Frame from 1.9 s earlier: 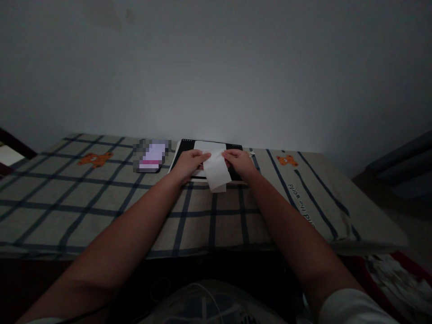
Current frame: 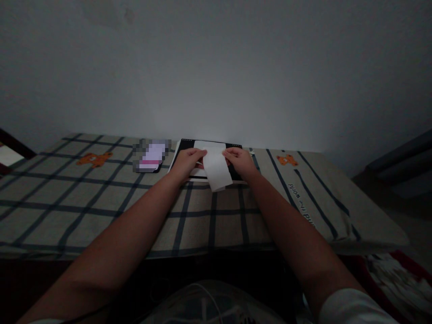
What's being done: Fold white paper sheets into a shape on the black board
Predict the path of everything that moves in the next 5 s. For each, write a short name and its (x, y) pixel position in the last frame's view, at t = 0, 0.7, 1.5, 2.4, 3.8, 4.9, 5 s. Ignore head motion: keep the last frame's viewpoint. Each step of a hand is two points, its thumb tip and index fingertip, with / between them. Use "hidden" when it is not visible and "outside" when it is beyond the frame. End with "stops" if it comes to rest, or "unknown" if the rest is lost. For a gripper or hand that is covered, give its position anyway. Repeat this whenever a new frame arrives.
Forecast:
folded white paper: (217, 170) (219, 165) (215, 153) (214, 149) (217, 143) stops
left hand: (208, 152)/(206, 157) (215, 159)/(209, 164) (210, 151)/(208, 157) (206, 150)/(207, 155) (211, 156)/(210, 159) stops

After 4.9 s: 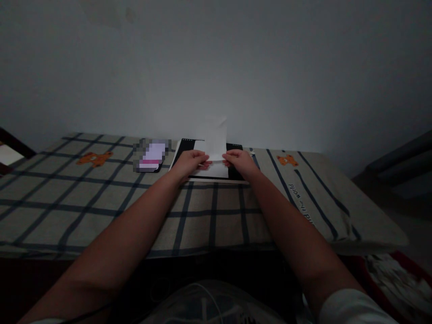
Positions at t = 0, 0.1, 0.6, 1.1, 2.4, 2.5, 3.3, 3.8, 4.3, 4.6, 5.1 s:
folded white paper: (216, 140) (215, 142) (212, 150) (214, 156) (216, 163) (215, 163) (217, 159) (216, 154) stops

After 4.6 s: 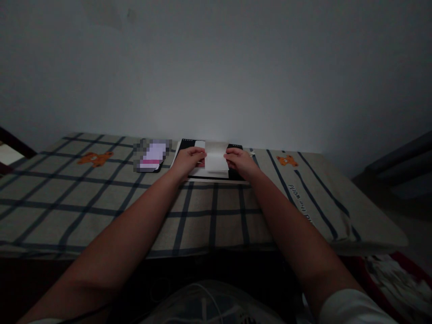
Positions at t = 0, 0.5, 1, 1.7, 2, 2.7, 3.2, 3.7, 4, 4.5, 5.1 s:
folded white paper: (216, 157) (215, 156) (213, 161) (215, 167) (215, 167) (216, 171) (216, 171) (218, 163) (218, 163) (213, 163) (217, 167)
left hand: (208, 155)/(206, 154) (208, 154)/(207, 156) (208, 155)/(207, 157) (212, 161)/(211, 162) (212, 162)/(211, 164) (213, 162)/(213, 164) (213, 161)/(215, 163) (204, 154)/(205, 156) (203, 153)/(201, 156) (199, 151)/(198, 154) (206, 154)/(205, 156)
right hand: (224, 156)/(224, 153) (223, 155)/(224, 155) (222, 152)/(224, 157) (227, 152)/(227, 153) (228, 155)/(228, 150) (224, 159)/(222, 158) (222, 158)/(222, 160) (230, 152)/(229, 153) (230, 154)/(230, 155) (231, 158)/(231, 158) (226, 161)/(224, 162)

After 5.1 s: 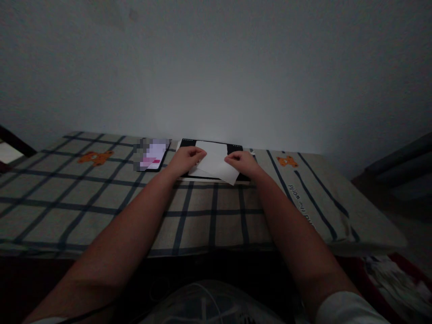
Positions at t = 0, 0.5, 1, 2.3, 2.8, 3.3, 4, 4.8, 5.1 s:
left hand: (206, 154)/(205, 156) (203, 154)/(203, 152) (206, 157)/(206, 153) (214, 164)/(215, 159) (215, 166)/(218, 154) (215, 168)/(217, 158) (214, 169)/(216, 161) stops
right hand: (226, 161)/(224, 162) (224, 165)/(222, 161) (227, 163)/(225, 163) (222, 163)/(222, 166) (218, 163)/(217, 167) (219, 166)/(219, 168) (220, 167)/(219, 167) (222, 165)/(218, 158) (225, 164)/(218, 161)

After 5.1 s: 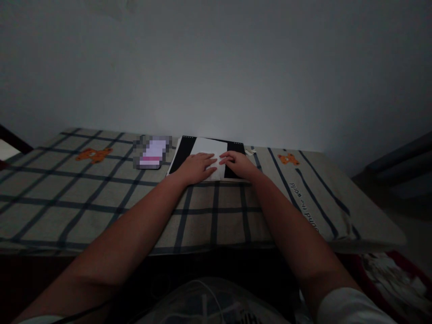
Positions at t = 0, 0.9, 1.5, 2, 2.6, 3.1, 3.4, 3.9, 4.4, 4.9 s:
right hand: (226, 162)/(219, 158) (227, 161)/(222, 158) (223, 164)/(219, 162) (222, 166)/(219, 162) stops

